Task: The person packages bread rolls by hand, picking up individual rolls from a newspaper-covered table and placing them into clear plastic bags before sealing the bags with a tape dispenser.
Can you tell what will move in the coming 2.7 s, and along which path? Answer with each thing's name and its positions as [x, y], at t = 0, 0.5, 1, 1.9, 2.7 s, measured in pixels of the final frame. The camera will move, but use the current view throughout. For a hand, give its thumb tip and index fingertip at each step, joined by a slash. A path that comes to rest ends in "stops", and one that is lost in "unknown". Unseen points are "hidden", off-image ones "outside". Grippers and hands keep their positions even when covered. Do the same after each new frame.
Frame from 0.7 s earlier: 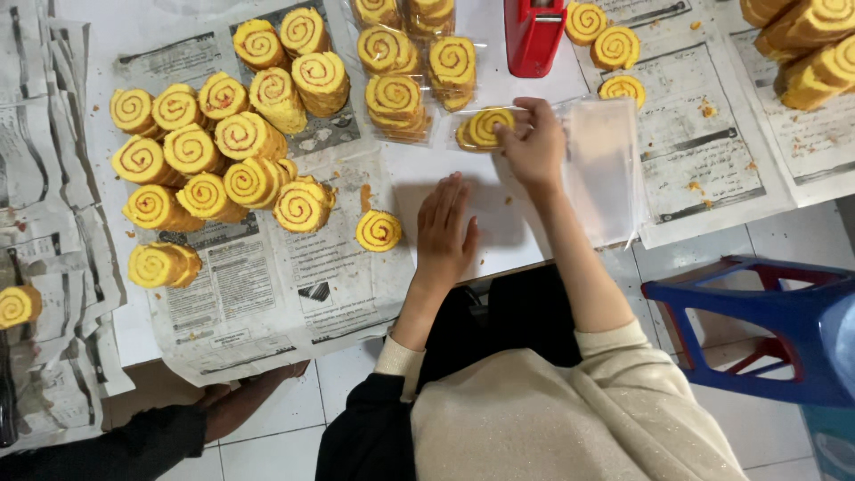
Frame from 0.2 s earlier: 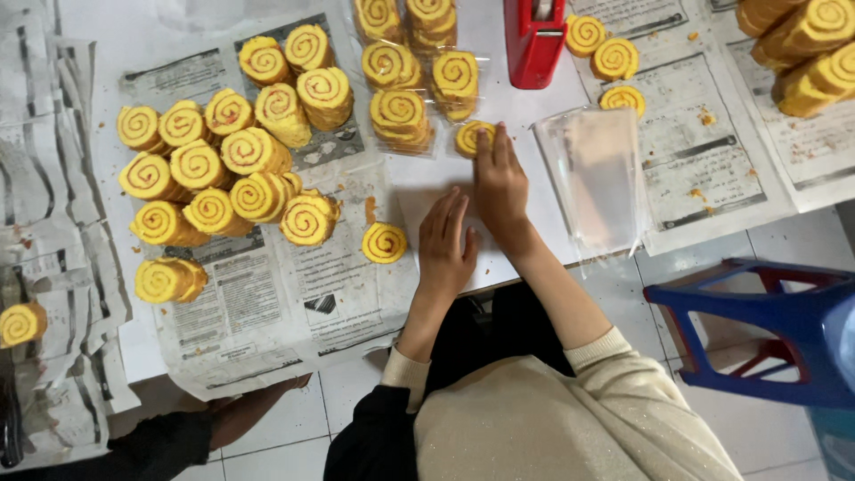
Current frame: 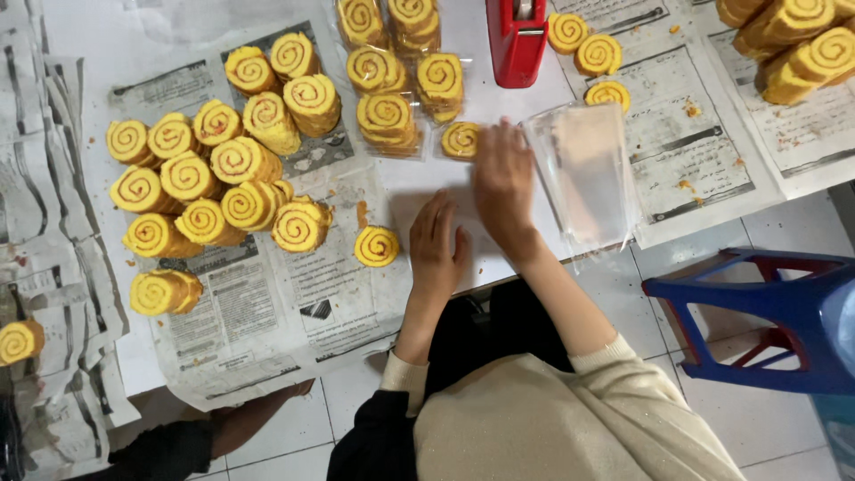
empty clear plastic bag: hidden [579, 173] [577, 172] hidden [429, 232]
yellow swirl bread roll slice: [377, 246] [377, 246] [377, 246] [367, 247] [463, 217]
left hand: [458, 228]/[456, 200] [458, 227]/[463, 213] [460, 231]/[461, 207] [455, 269]/[452, 262] [475, 269]/[461, 256]
right hand: [481, 151]/[485, 125] [562, 194]/[569, 177] [549, 200]/[546, 188] [387, 267]/[352, 238] [464, 236]/[449, 198]

